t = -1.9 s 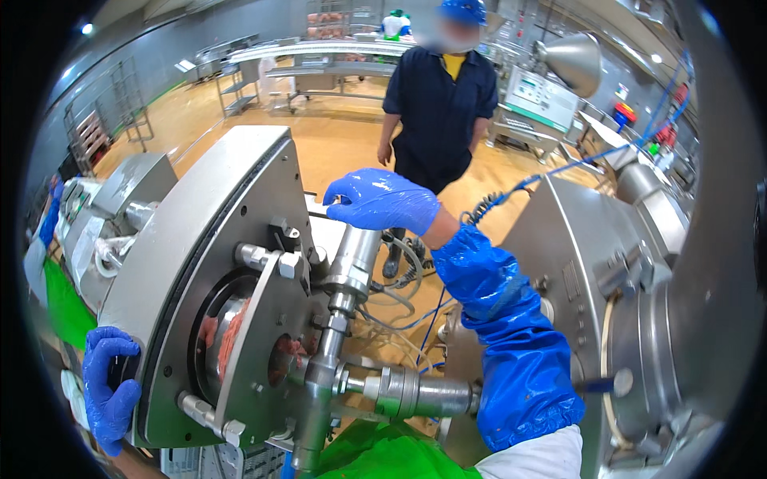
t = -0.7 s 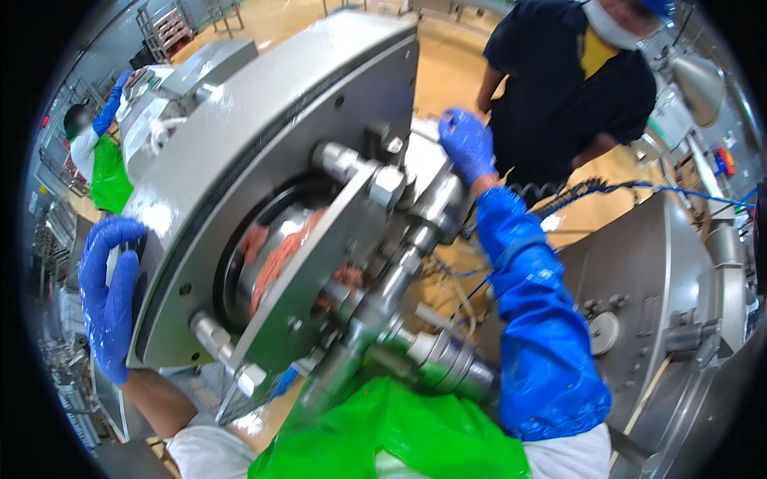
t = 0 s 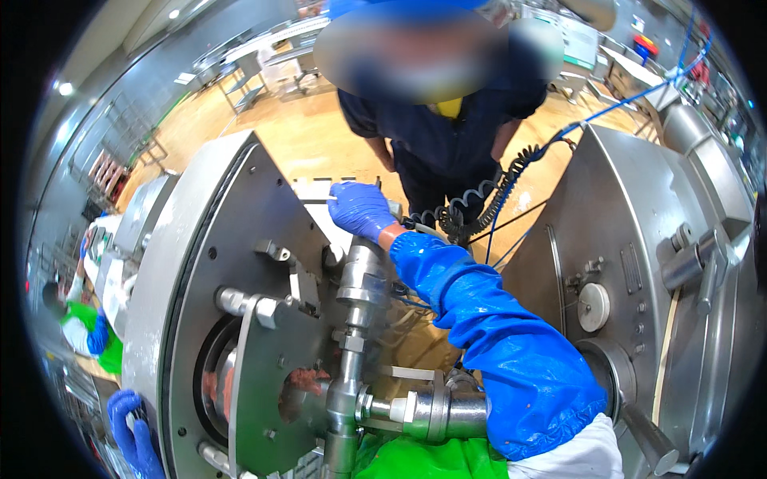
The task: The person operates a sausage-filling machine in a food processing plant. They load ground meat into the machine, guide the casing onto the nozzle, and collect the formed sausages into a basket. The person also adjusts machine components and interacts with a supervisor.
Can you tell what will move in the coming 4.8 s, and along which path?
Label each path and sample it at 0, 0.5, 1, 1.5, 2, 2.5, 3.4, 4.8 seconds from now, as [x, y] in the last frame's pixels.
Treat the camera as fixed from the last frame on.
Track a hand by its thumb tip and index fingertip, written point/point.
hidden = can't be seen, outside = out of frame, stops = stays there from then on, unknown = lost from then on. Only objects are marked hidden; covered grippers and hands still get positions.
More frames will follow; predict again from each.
left hand: [136, 421]/[128, 400] [134, 415]/[128, 394] [141, 427]/[128, 395] [153, 423]/[135, 392] [155, 425]/[137, 395] [153, 419]/[139, 391] [146, 417]/[132, 394] [144, 414]/[134, 392]
right hand: [333, 198]/[339, 196] [337, 202]/[344, 204] [339, 200]/[346, 203] [341, 198]/[350, 200] [344, 199]/[353, 201] [338, 196]/[342, 198] [352, 196]/[352, 194] [382, 74]/[406, 44]

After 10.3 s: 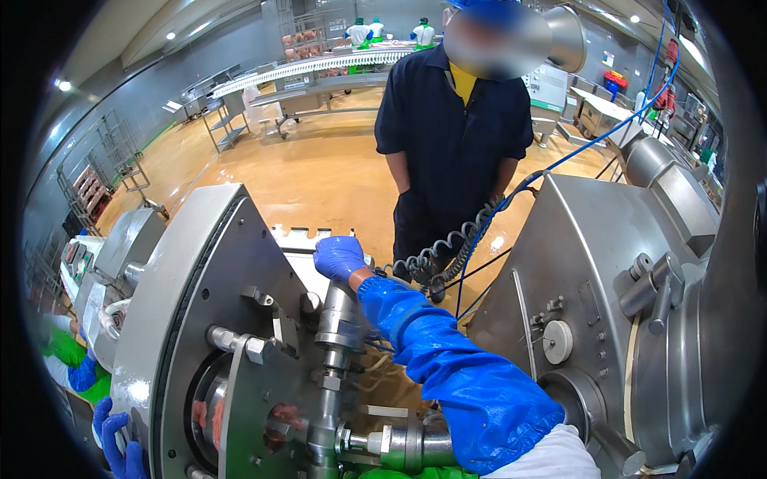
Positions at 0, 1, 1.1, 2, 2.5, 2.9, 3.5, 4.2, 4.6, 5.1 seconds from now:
left hand: [124, 442]/[114, 415] [127, 447]/[115, 421] [134, 448]/[122, 421] [135, 451]/[122, 425] [137, 449]/[124, 425] [135, 450]/[123, 425] [132, 448]/[120, 425] [132, 452]/[121, 428] [146, 466]/[133, 443] [143, 440]/[132, 421]

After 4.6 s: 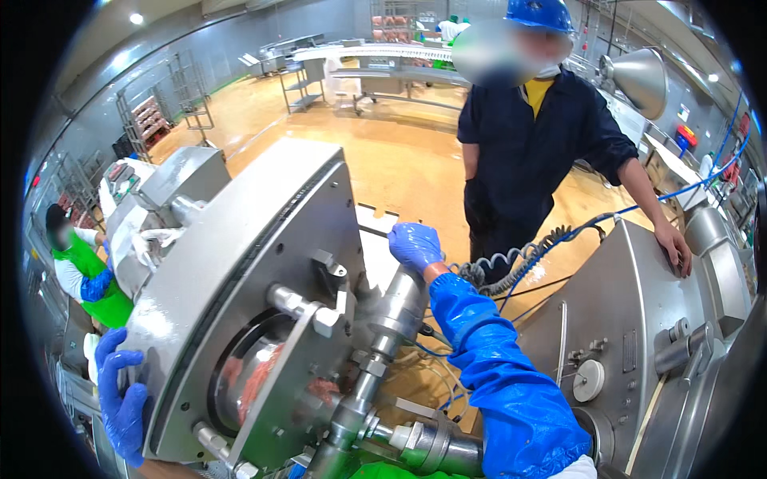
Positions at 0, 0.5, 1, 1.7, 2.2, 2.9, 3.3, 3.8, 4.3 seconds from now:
clear hinged machine cover with metal handle: [126, 222] [126, 222] [126, 222] [126, 222] [126, 222] [126, 222] [126, 222] [129, 237] [132, 166]
gray perforated plastic basket: hidden hidden [168, 478] [212, 448] stops
left hand: [141, 392]/[135, 362] [150, 364]/[143, 340] [153, 398]/[151, 394] [208, 478]/[207, 476] outside [129, 400]/[133, 400] [119, 337]/[122, 339] [129, 266]/[130, 261] [96, 178]/[99, 175]
right hand: [398, 223]/[404, 227] [407, 210]/[410, 213] [496, 140]/[487, 128] [152, 421]/[146, 397] [146, 389]/[143, 377] [163, 343]/[169, 337] [150, 319]/[155, 314] [142, 317]/[146, 311] [149, 270]/[159, 263]

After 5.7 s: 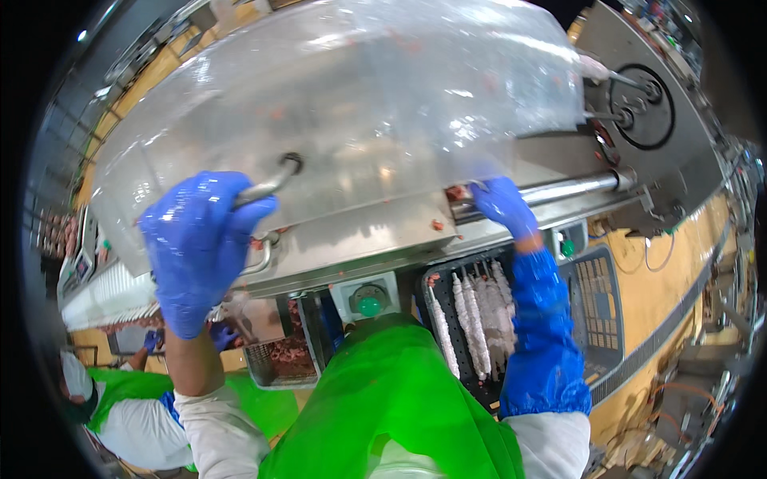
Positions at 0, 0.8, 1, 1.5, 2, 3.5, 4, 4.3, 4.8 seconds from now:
clear hinged machine cover with metal handle: [342, 126] [348, 100] [381, 73] [305, 99] [269, 111] [349, 162] stops
clump of ground meat scraps: [255, 243] [255, 243] [255, 243] [255, 243] [271, 236] hidden hidden hidden hidden
left hand: [251, 195]/[236, 185] [271, 109]/[257, 99] [260, 101]/[256, 86] [230, 112]/[236, 102] [266, 128]/[261, 117] [255, 385]/[253, 378] outside outside/[329, 478] outside
right hand: [470, 192]/[469, 184] [467, 238]/[464, 227] [417, 284]/[417, 288] [366, 219]/[384, 192] [286, 237]/[282, 216] [282, 334]/[280, 329] [282, 451]/[286, 446] outside outside

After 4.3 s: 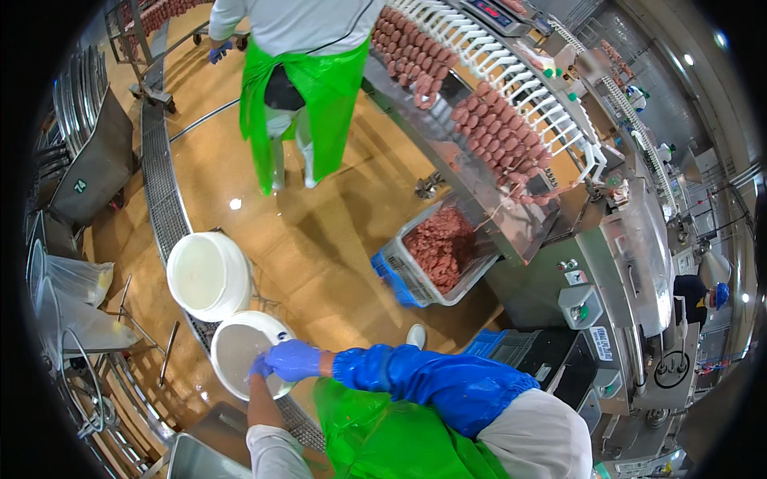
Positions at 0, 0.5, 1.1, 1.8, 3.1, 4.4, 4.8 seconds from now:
left hand: [268, 366]/[263, 362] [240, 343]/[240, 349] [519, 301]/[503, 297] [570, 313]/[569, 307] stops
right hand: [277, 367]/[278, 364] [267, 371]/[267, 369] [542, 360]/[535, 363] [639, 334]/[642, 330] [605, 391]/[608, 395] stops

